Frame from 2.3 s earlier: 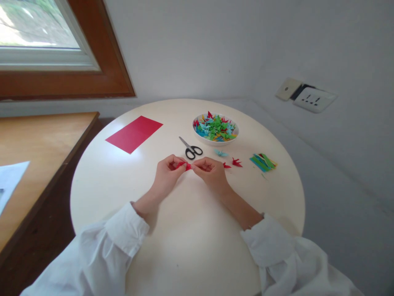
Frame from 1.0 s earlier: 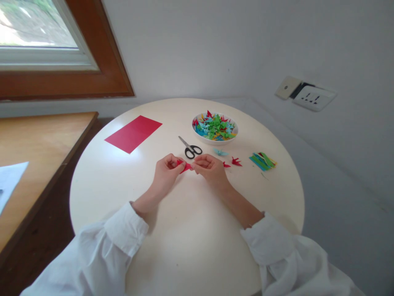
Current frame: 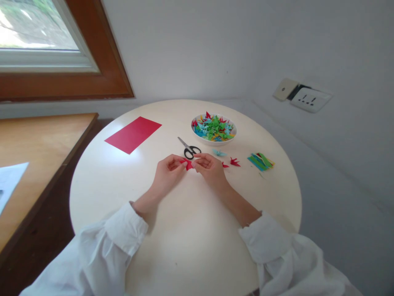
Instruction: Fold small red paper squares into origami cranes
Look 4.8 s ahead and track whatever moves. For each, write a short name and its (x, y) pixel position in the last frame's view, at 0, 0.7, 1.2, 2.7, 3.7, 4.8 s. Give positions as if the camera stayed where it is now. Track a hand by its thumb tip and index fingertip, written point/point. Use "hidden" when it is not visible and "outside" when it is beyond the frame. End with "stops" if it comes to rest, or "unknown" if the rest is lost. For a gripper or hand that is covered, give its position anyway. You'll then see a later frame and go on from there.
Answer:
partly folded red origami paper: (188, 164) (187, 163) (192, 163) (195, 167) stops
left hand: (189, 164)/(187, 163) (187, 162)/(185, 163) (188, 167)/(188, 161) (189, 169)/(188, 171) (192, 167)/(190, 169) (194, 168)/(189, 168)
right hand: (191, 164)/(193, 157) (189, 165)/(193, 154) (193, 165)/(191, 163) (192, 166)/(192, 167) stops

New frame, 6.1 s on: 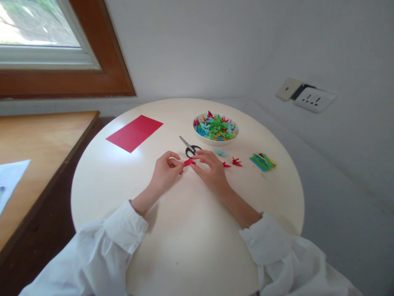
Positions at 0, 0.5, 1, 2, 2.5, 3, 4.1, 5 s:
left hand: (184, 166)/(180, 162) (185, 164)/(183, 156) (188, 164)/(188, 163) (187, 164)/(186, 165) (185, 163)/(184, 164) (186, 163)/(184, 164) (189, 165)/(190, 165) (188, 166)/(190, 167)
right hand: (193, 164)/(191, 160) (195, 163)/(192, 162) (193, 163)/(191, 163) (192, 164)/(195, 168) (191, 163)/(195, 160) (192, 165)/(189, 161) (193, 164)/(191, 165) (194, 165)/(194, 168)

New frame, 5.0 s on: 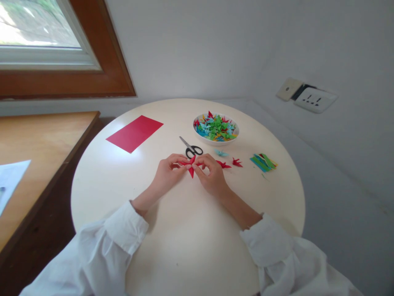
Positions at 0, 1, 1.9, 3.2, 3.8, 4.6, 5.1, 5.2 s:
left hand: (188, 167)/(190, 167) (195, 168)/(188, 162) (191, 164)/(191, 164) (191, 164)/(188, 161) (187, 158)/(185, 159) (184, 154)/(187, 161) (188, 160)/(188, 164) (188, 161)/(187, 167)
right hand: (194, 165)/(194, 168) (195, 161)/(196, 163) (193, 164)/(193, 163) (188, 169)/(190, 160) (189, 170)/(191, 161) (197, 164)/(193, 154) (194, 165)/(191, 159) (193, 165)/(191, 163)

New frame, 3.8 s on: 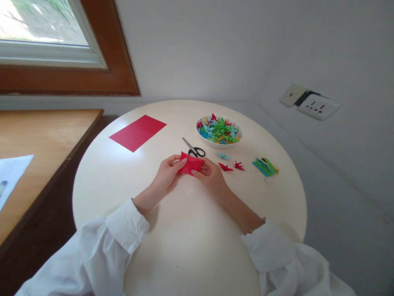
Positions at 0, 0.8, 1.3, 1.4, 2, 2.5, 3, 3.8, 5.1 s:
partly folded red origami paper: (191, 164) (195, 161) (194, 163) (194, 164) (190, 158) (192, 162) (193, 163) (194, 160) (193, 157)
left hand: (190, 159)/(188, 160) (187, 155)/(189, 162) (191, 162)/(190, 165) (191, 162)/(189, 168) (186, 157)/(185, 161) (189, 162)/(190, 163) (190, 164)/(190, 165) (191, 162)/(188, 167) (191, 162)/(190, 161)
right hand: (191, 172)/(193, 162) (199, 166)/(196, 155) (196, 166)/(194, 160) (195, 166)/(193, 164) (196, 164)/(198, 159) (199, 161)/(199, 160) (201, 162)/(197, 160) (196, 165)/(195, 166) (197, 164)/(200, 160)

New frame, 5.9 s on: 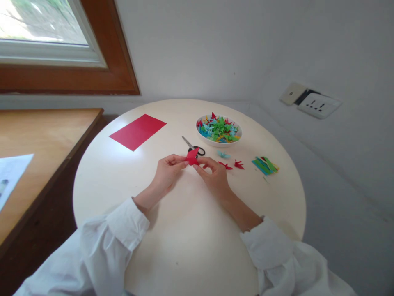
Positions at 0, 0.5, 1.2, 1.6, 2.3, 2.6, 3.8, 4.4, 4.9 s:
partly folded red origami paper: (192, 157) (194, 159) (193, 160) (192, 161) (194, 164) (194, 164) (192, 165) (190, 167) (189, 169)

